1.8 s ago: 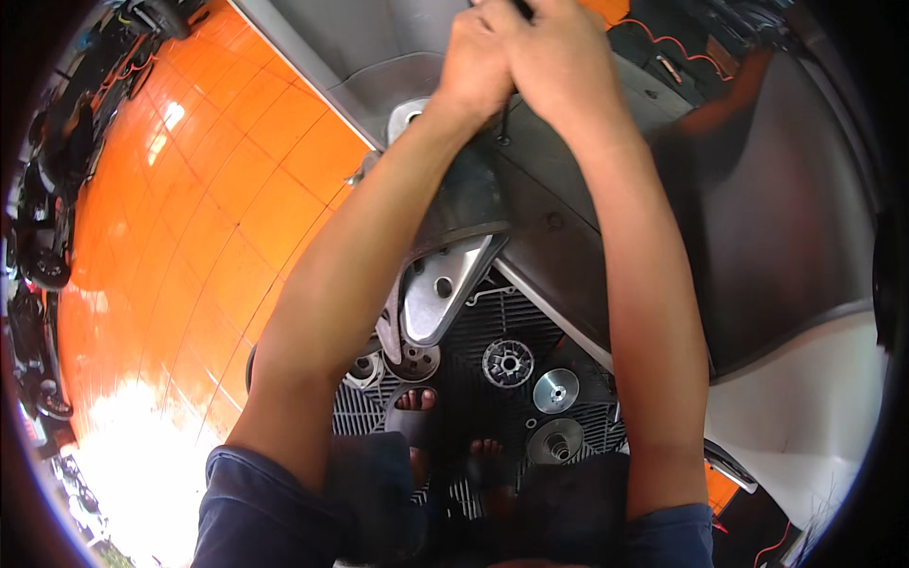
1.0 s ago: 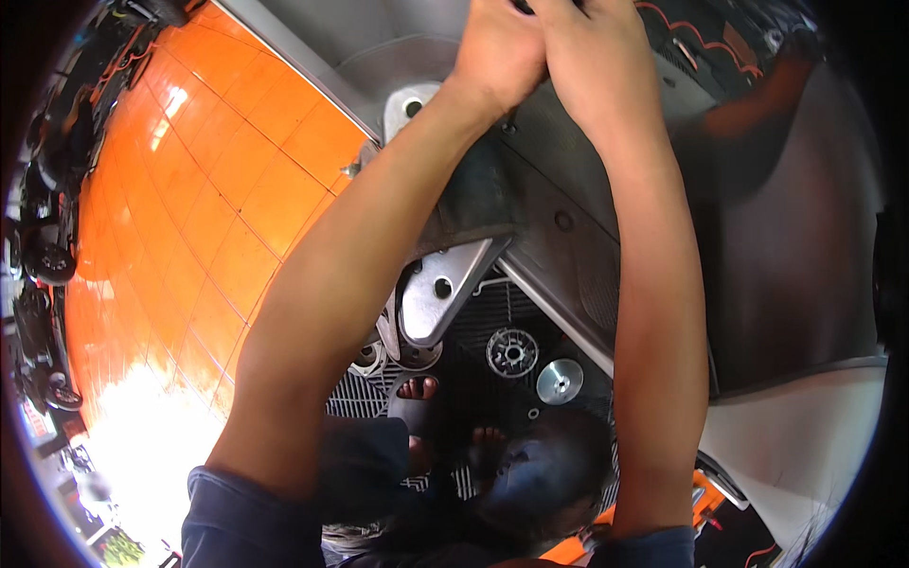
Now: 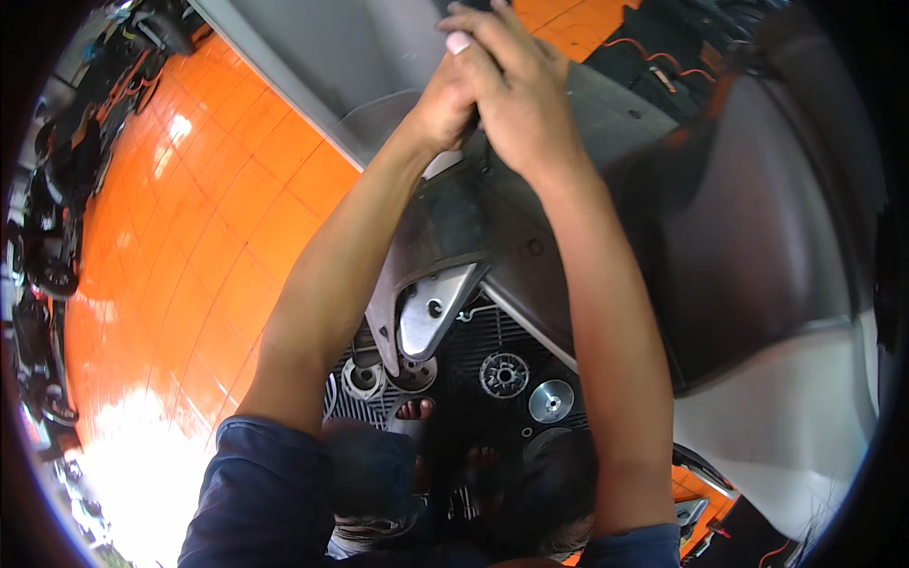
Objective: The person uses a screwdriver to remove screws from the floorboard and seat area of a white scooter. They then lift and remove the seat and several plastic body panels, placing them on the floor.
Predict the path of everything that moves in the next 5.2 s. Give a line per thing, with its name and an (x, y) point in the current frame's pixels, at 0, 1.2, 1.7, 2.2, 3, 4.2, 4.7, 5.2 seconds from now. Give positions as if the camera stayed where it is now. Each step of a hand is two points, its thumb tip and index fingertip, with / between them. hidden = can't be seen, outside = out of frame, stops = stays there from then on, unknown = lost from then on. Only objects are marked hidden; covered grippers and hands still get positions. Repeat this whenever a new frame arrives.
green and black screwdriver: (473, 121) (488, 81) (473, 97) (479, 94) (436, 92) (481, 94) (480, 98) (470, 86)
left hand: (513, 70)/(519, 57) (497, 100)/(469, 81) (477, 122)/(461, 81) (511, 122)/(486, 84) (457, 114)/(452, 70) (511, 124)/(479, 81) (503, 131)/(483, 83) (501, 112)/(467, 61)
right hand: (457, 46)/(450, 31) (473, 72)/(481, 40) (462, 64)/(463, 36) (469, 65)/(465, 37) (424, 68)/(434, 43) (465, 42)/(462, 27) (492, 51)/(487, 29) (464, 48)/(458, 24)

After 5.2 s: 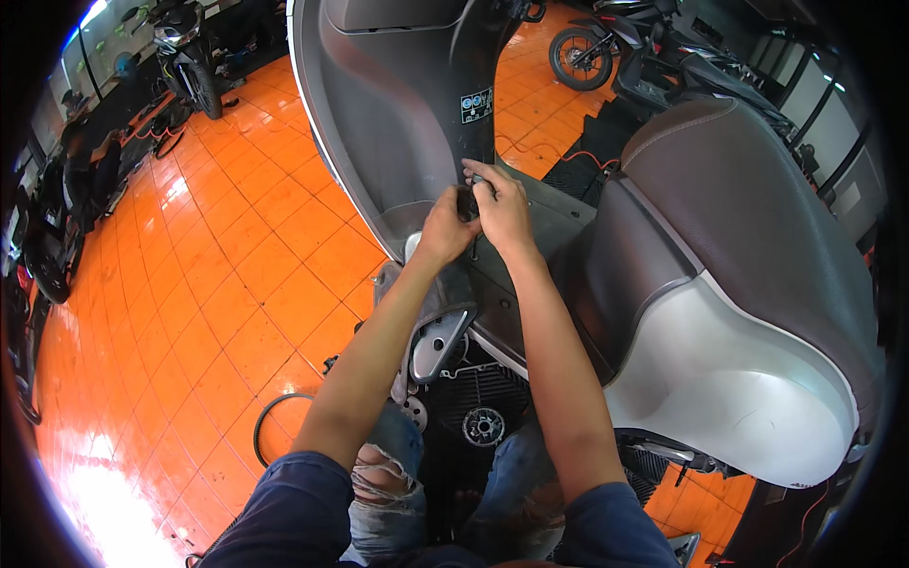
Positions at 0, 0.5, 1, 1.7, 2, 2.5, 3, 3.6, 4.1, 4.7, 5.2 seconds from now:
green and black screwdriver: (469, 203) (426, 191) (348, 175) (372, 179) (398, 193) (396, 175) (361, 159) (406, 223) (595, 396) (571, 225) (551, 154)
left hand: (486, 219)/(467, 186) (448, 179)/(423, 188) (350, 146)/(343, 154) (371, 143)/(365, 153) (407, 162)/(392, 167) (398, 142)/(383, 142) (351, 128)/(354, 130) (411, 198)/(406, 198) (575, 397)/(640, 353) (557, 292)/(558, 258) (543, 291)/(538, 268)
right hand: (469, 180)/(466, 164) (484, 247)/(487, 237) (474, 250)/(484, 241) (475, 253)/(486, 242) (472, 256)/(481, 244) (484, 242)/(490, 230) (611, 508)/(607, 499) outside (592, 506)/(662, 420) (635, 99)/(625, 82) (553, 146)/(549, 144)

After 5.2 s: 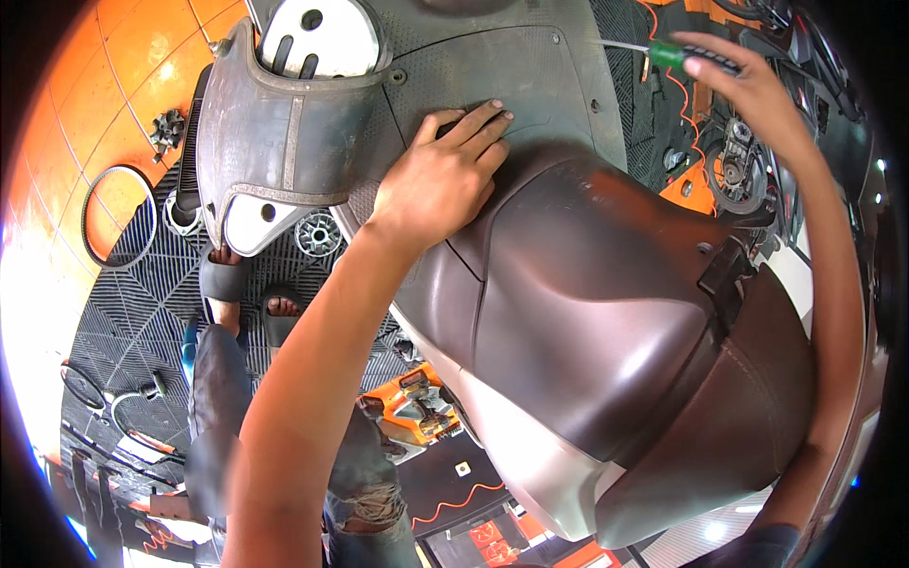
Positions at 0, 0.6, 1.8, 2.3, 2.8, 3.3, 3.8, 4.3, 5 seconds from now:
green and black screwdriver: (670, 54) (637, 47) (629, 42) (632, 36) (628, 26) (629, 35) hidden hidden hidden
left hand: (480, 179)/(500, 146) (476, 182)/(499, 147) (504, 182)/(501, 153) (498, 177)/(501, 152) (498, 177)/(500, 154) (497, 175)/(500, 153) (480, 157)/(492, 131) stops
right hand: (690, 63)/(679, 41) (655, 51)/(648, 42) (660, 68)/(615, 28) (642, 18)/(654, 46) (639, 15)/(648, 27) (644, 29)/(649, 11) (644, 38)/(660, 28) outside/(654, 2) (658, 14)/(677, 8)

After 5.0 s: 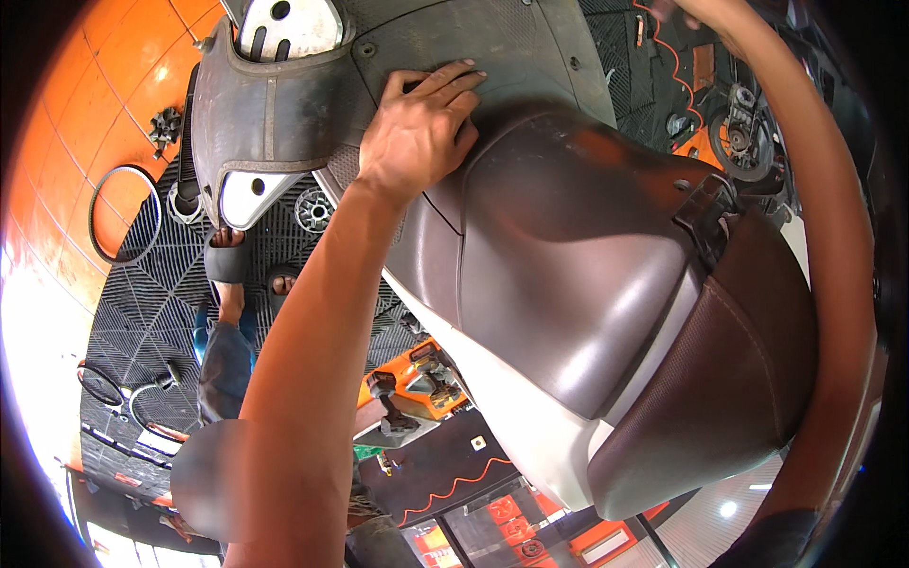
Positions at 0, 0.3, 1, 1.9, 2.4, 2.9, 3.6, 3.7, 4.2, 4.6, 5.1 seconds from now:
green and black screwdriver: hidden hidden hidden (718, 97) (737, 121) (727, 138) (710, 118) (718, 119) (484, 409) (362, 497) (377, 487)
left hand: (462, 124)/(473, 100) (462, 123)/(473, 99) (461, 127)/(475, 100) (452, 119)/(467, 98) outside (516, 5)/outside (491, 101)/(459, 84) (450, 164)/(428, 146) (324, 385)/(317, 363) (329, 470)/(326, 465) (352, 471)/(348, 473)
right hand: outside outside outside (777, 158)/(779, 112) (761, 151)/(755, 112) (763, 169)/(757, 126) (745, 148)/(739, 110) (750, 138)/(742, 99) (820, 390)/(843, 350) (349, 511)/(361, 489) (369, 494)/(380, 479)

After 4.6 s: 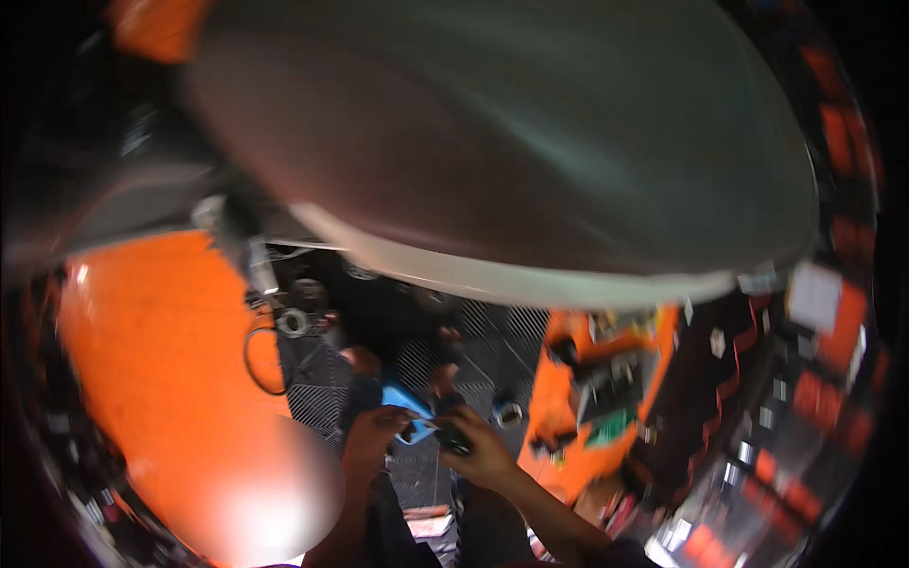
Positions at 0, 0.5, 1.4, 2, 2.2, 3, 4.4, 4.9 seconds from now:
green and black screwdriver: (446, 433) (499, 431) (558, 386) (370, 416) (316, 402) (282, 487) hidden hidden
left hand: (406, 415)/(412, 416) (468, 424)/(470, 429) (363, 417)/(365, 420) (365, 398)/(374, 402) (317, 392)/(327, 397) (286, 466)/(285, 470) (282, 428)/(270, 423) (283, 415)/(270, 410)
right hand: (439, 452)/(437, 423) (485, 439)/(494, 420) (550, 392)/(556, 385) (387, 452)/(387, 430) (428, 437)/(429, 426) (568, 415)/(570, 414) (553, 383)/(566, 379) (554, 385)/(568, 381)

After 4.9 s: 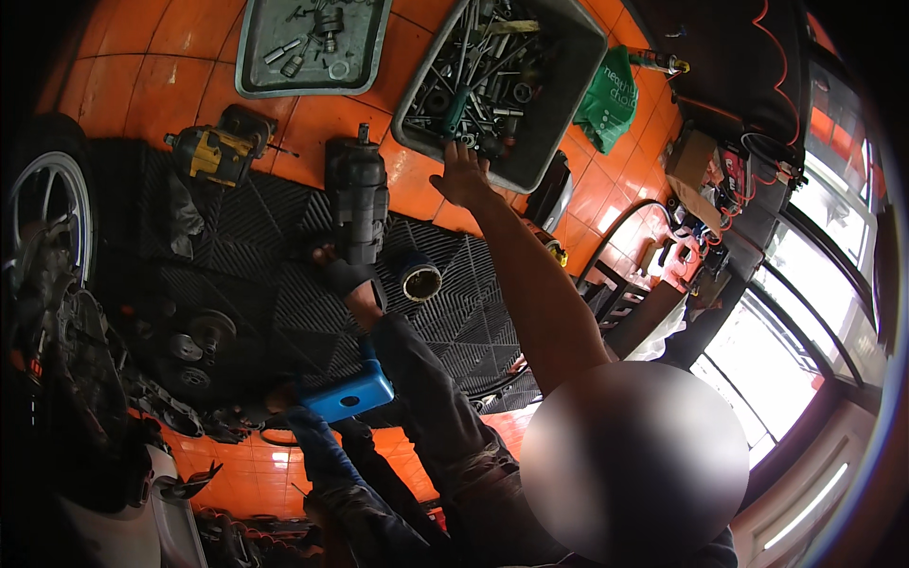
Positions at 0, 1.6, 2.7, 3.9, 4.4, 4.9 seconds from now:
green and black screwdriver: hidden hidden (315, 481) (243, 509) (153, 470) (152, 462)
long screwdriver with teal handle: (460, 89) hidden (172, 510) (175, 505) (178, 499) (181, 492)
left hand: (300, 492)/(297, 493) (324, 485)/(324, 485) (312, 484)/(321, 478) (235, 510)/(240, 501) (151, 473)/(153, 464) (154, 463)/(157, 461)
right hand: (431, 180)/(452, 142) (506, 132)/(510, 130) (180, 509)/(168, 499) (186, 503)/(172, 497) (173, 515)/(168, 510) (197, 489)/(182, 485)

